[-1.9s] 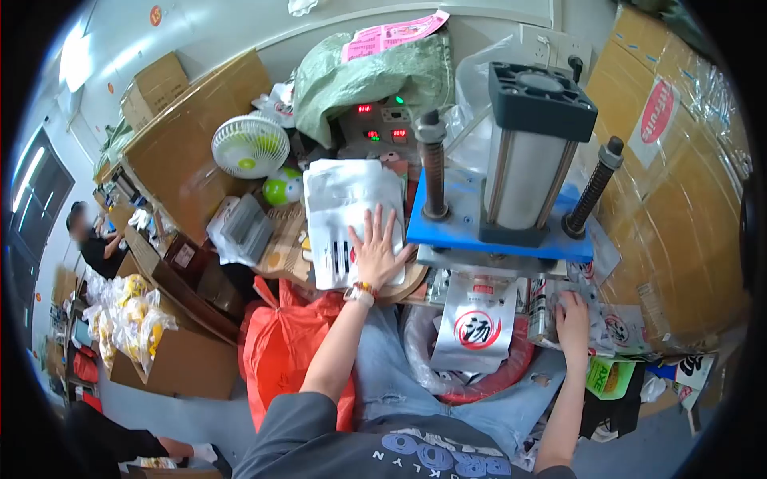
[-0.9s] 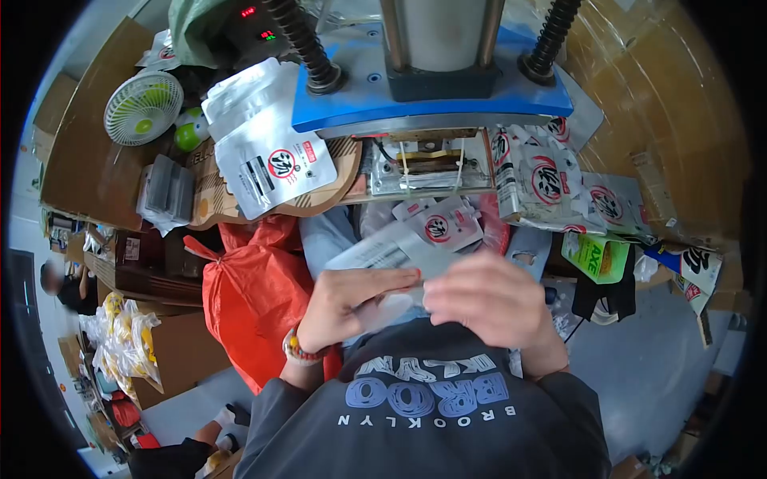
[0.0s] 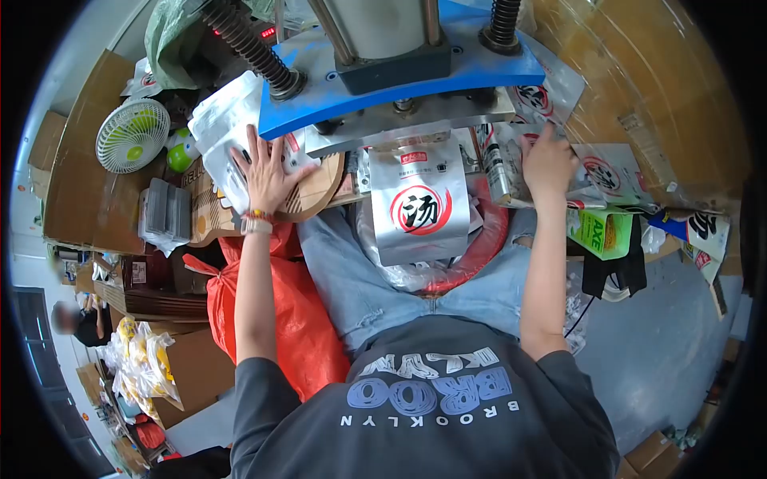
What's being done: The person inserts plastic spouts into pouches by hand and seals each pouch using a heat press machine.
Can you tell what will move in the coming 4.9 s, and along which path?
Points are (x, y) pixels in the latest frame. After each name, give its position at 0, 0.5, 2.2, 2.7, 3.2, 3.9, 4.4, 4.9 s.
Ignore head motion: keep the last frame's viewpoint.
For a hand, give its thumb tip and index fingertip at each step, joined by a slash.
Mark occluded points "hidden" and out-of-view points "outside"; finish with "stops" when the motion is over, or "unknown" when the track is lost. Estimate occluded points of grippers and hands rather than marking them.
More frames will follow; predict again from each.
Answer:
silver printed pouch: (246, 165) (258, 161) (421, 205) (421, 205) hidden hidden hidden hidden
silver printed pouch: hidden hidden (265, 174) (342, 247) (418, 214) (409, 208) hidden hidden
silver printed pouch: hidden hidden hidden (264, 179) (264, 179) (295, 211) (417, 242) (423, 203)
white plastic spout: (417, 181) (419, 143) hidden hidden hidden hidden hidden hidden
white plastic spout: hidden hidden hidden (416, 265) (404, 139) hidden hidden hidden
white plastic spout: hidden hidden hidden hidden hidden (536, 210) (430, 194) hidden
left hand: (314, 167)/(281, 128) (296, 135)/(267, 108) (330, 196)/(299, 164) (342, 272)/(353, 254) (403, 183)/(412, 184) (300, 241)/(301, 221) (406, 253)/(406, 253) (368, 177)/(355, 168)
right hand: (524, 143)/(543, 126) (523, 182)/(525, 168) (543, 203)/(538, 181) (436, 286)/(439, 266) (532, 179)/(542, 142) (518, 223)/(534, 187) (463, 243)/(466, 204) (513, 165)/(510, 143)

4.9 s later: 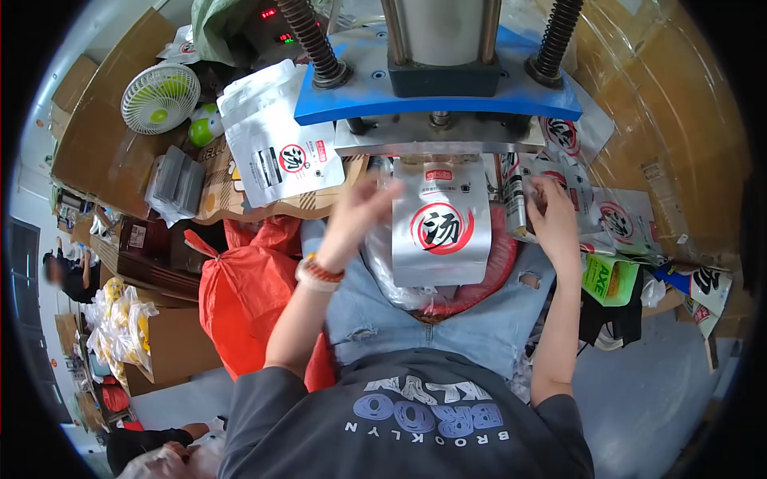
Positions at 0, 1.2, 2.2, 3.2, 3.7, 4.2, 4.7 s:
silver printed pouch: (286, 159) (351, 229) (439, 219) hidden hidden hidden hidden
silver printed pouch: hidden (288, 160) (288, 160) (408, 252) (440, 209) stops
silver printed pouch: hidden hidden hidden (292, 153) (292, 153) (301, 182) (380, 278)
white plastic spout: hidden hidden hidden (471, 292) (436, 149) hidden hidden
white plastic spout: hidden hidden hidden hidden hidden (515, 229) (427, 322)
left hand: (391, 185)/(378, 175) (349, 258)/(362, 241) (385, 185)/(372, 174) (385, 279)/(411, 262) (421, 200)/(427, 200) (318, 210)/(314, 189) (364, 298)/(376, 287)
right hand: (533, 199)/(534, 177) (453, 260)/(466, 232) (538, 187)/(541, 176) (476, 307)/(481, 286) (541, 181)/(547, 152) (518, 240)/(531, 214) (423, 340)/(418, 314)

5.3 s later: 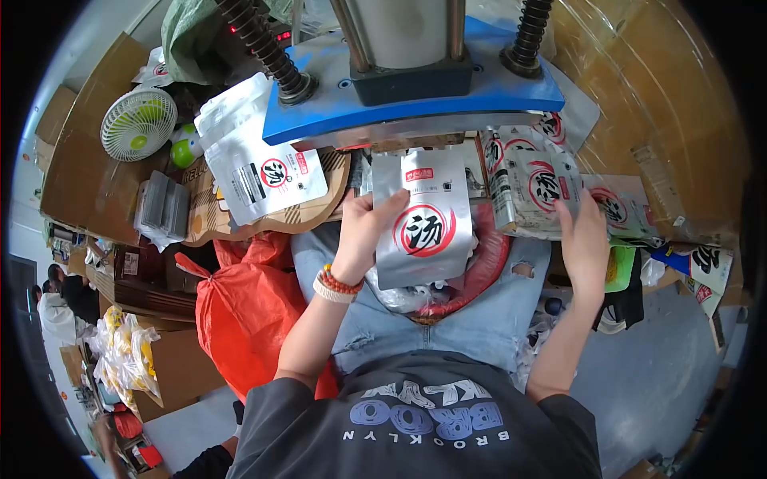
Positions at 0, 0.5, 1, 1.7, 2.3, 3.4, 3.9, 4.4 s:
silver printed pouch: (267, 175) (267, 175) (284, 203) (436, 345) (422, 222) hidden hidden hidden
silver printed pouch: hidden hidden (265, 168) (265, 168) (265, 168) (338, 254) (401, 281) (426, 226)
white plastic spout: hidden hidden (568, 202) (462, 380) hidden hidden hidden hidden
white plastic spout: hidden hidden hidden hidden hidden (406, 276) (469, 300) hidden
left hand: (403, 199)/(408, 201) (322, 222)/(298, 178) (295, 234)/(294, 220) (398, 347)/(409, 335) (402, 193)/(410, 197) (314, 283)/(331, 264) (371, 300)/(399, 282) (405, 213)/(414, 214)
right hand: (552, 200)/(577, 187) (541, 179)/(551, 163) (548, 214)/(558, 188) (452, 391)/(466, 367) (531, 207)/(534, 197) (425, 301)/(423, 288) (462, 332)/(468, 300) (532, 202)/(536, 188)

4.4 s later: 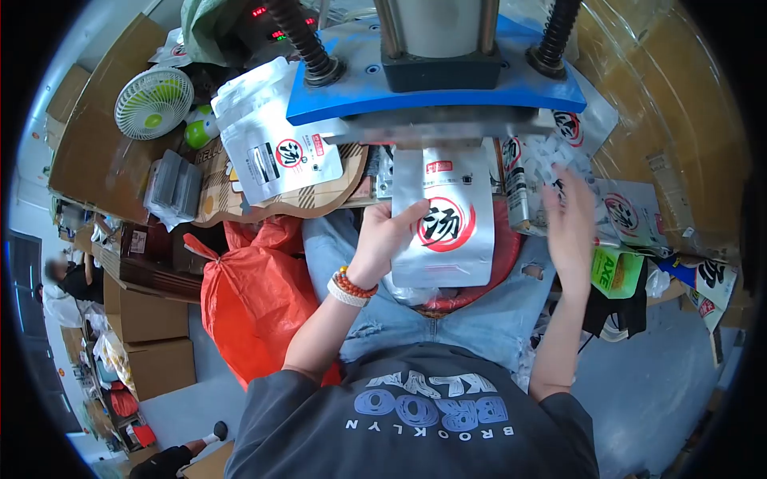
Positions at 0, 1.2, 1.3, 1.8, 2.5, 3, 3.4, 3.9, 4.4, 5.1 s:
silver printed pouch: (282, 154) (440, 248) (436, 227) (440, 215) hidden hidden hidden hidden hidden hidden
silver printed pouch: hidden (285, 159) (285, 159) (297, 191) (432, 242) (435, 212) (435, 212) hidden hidden hidden
silver printed pouch: hidden hidden hidden hidden (279, 154) (279, 154) (308, 204) (428, 248) (425, 216) (428, 213)
silver printed pouch: hidden hidden hidden hidden hidden hidden (281, 154) (281, 154) (281, 154) (342, 245)
white plastic spout: hidden (444, 177) (434, 148) hidden hidden hidden hidden hidden hidden hidden
white plastic spout: hidden hidden hidden (556, 212) (464, 239) hidden hidden hidden hidden hidden
white plastic spout: hidden hidden hidden hidden hidden hidden (544, 238) (450, 197) hidden hidden
left hand: (422, 204)/(430, 206) (429, 229)/(434, 224) (427, 196)/(433, 193) (319, 213)/(305, 186) (425, 277)/(429, 274) (395, 190)/(356, 158) (310, 231)/(320, 209) (422, 261)/(430, 255) (399, 176)/(399, 170) (341, 278)/(343, 254)
right hand: (547, 201)/(552, 188) (520, 259)/(542, 205) (570, 210)/(576, 179) (552, 223)/(551, 207) (455, 285)/(480, 223) (535, 222)/(536, 204) (519, 254)/(537, 221) (465, 266)/(483, 200) (546, 191)/(544, 162) (441, 277)/(421, 258)

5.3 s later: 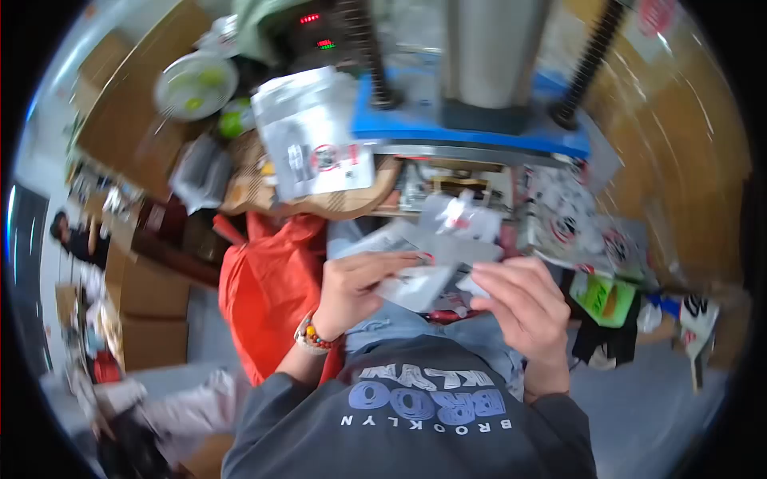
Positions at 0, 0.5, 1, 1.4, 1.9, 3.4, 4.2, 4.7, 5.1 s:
silver printed pouch: (413, 263) (461, 250) (457, 232) (457, 232) hidden hidden hidden hidden hidden
silver printed pouch: (319, 157) (319, 157) (319, 157) (340, 207) (459, 265) hidden hidden hidden hidden
silver printed pouch: hidden hidden hidden (327, 158) (327, 158) (460, 258) (459, 234) hidden hidden
silver printed pouch: hidden hidden hidden hidden hidden (338, 162) (344, 200) (454, 262) (461, 233)
white plastic spout: (473, 286) (477, 199) hidden hidden hidden hidden hidden hidden hidden
white plastic spout: hidden hidden hidden (546, 266) (474, 220) hidden hidden hidden hidden
white plastic spout: hidden hidden hidden hidden hidden hidden (547, 246) (464, 254) hidden
left hand: (388, 279)/(408, 263) (443, 259)/(447, 259) (412, 200)/(388, 179) (334, 232)/(345, 210) (442, 262)/(443, 263) (449, 246)/(452, 245) (333, 225)/(340, 211) (423, 284)/(427, 274) (453, 216)/(456, 211)
right hand: (476, 300)/(484, 272) (496, 252)/(515, 210) (548, 224)/(554, 211) (524, 274)/(547, 248) (478, 270)/(503, 224) (523, 250)/(543, 211) (536, 257)/(544, 233) (465, 291)/(483, 232) (548, 209)/(548, 191)

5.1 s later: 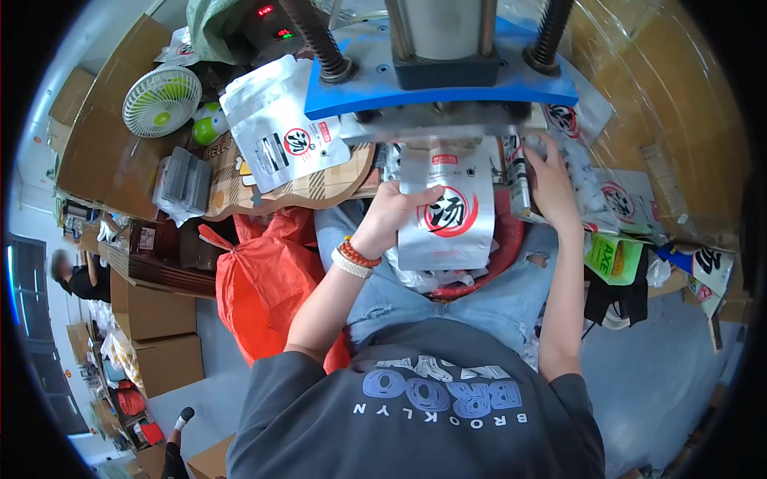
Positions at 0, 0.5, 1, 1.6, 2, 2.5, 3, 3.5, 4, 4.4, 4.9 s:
silver printed pouch: (290, 143) (323, 198) (444, 258) (477, 227) (450, 200) (439, 181) (439, 181) hidden hidden hidden hidden
silver printed pouch: hidden (290, 142) (290, 142) (290, 142) (290, 142) (290, 142) (372, 223) (452, 218) (439, 197) (439, 197) hidden
silver printed pouch: hidden hidden hidden hidden hidden hidden (289, 145) (289, 145) (315, 172) (371, 246) (442, 204)
white plastic spout: hidden (540, 201) (465, 231) (489, 208) (440, 136) hidden hidden hidden hidden hidden hidden
white plastic spout: hidden hidden hidden hidden hidden (551, 168) (448, 250) (445, 140) hidden hidden hidden
white plastic spout: hidden hidden hidden hidden hidden hidden hidden hidden (558, 211) (434, 278) hidden
left hand: (438, 187)/(441, 181) (322, 224)/(331, 204) (419, 263)/(424, 252) (450, 251)/(454, 244) (434, 197)/(439, 193) (346, 174)/(315, 140) (358, 254)/(376, 231) (435, 191)/(440, 190) (339, 203)/(322, 171) (360, 274)/(380, 255) (432, 180)/(437, 182)
right hand: (540, 167)/(538, 148) (527, 219)/(540, 189) (469, 262)/(475, 222) (489, 215)/(497, 193) (555, 190)/(562, 163) (550, 180)/(553, 158) (458, 279)/(474, 247) (571, 195)/(585, 164) (550, 217)/(558, 198) (436, 306)/(444, 276) (563, 190)/(577, 165)

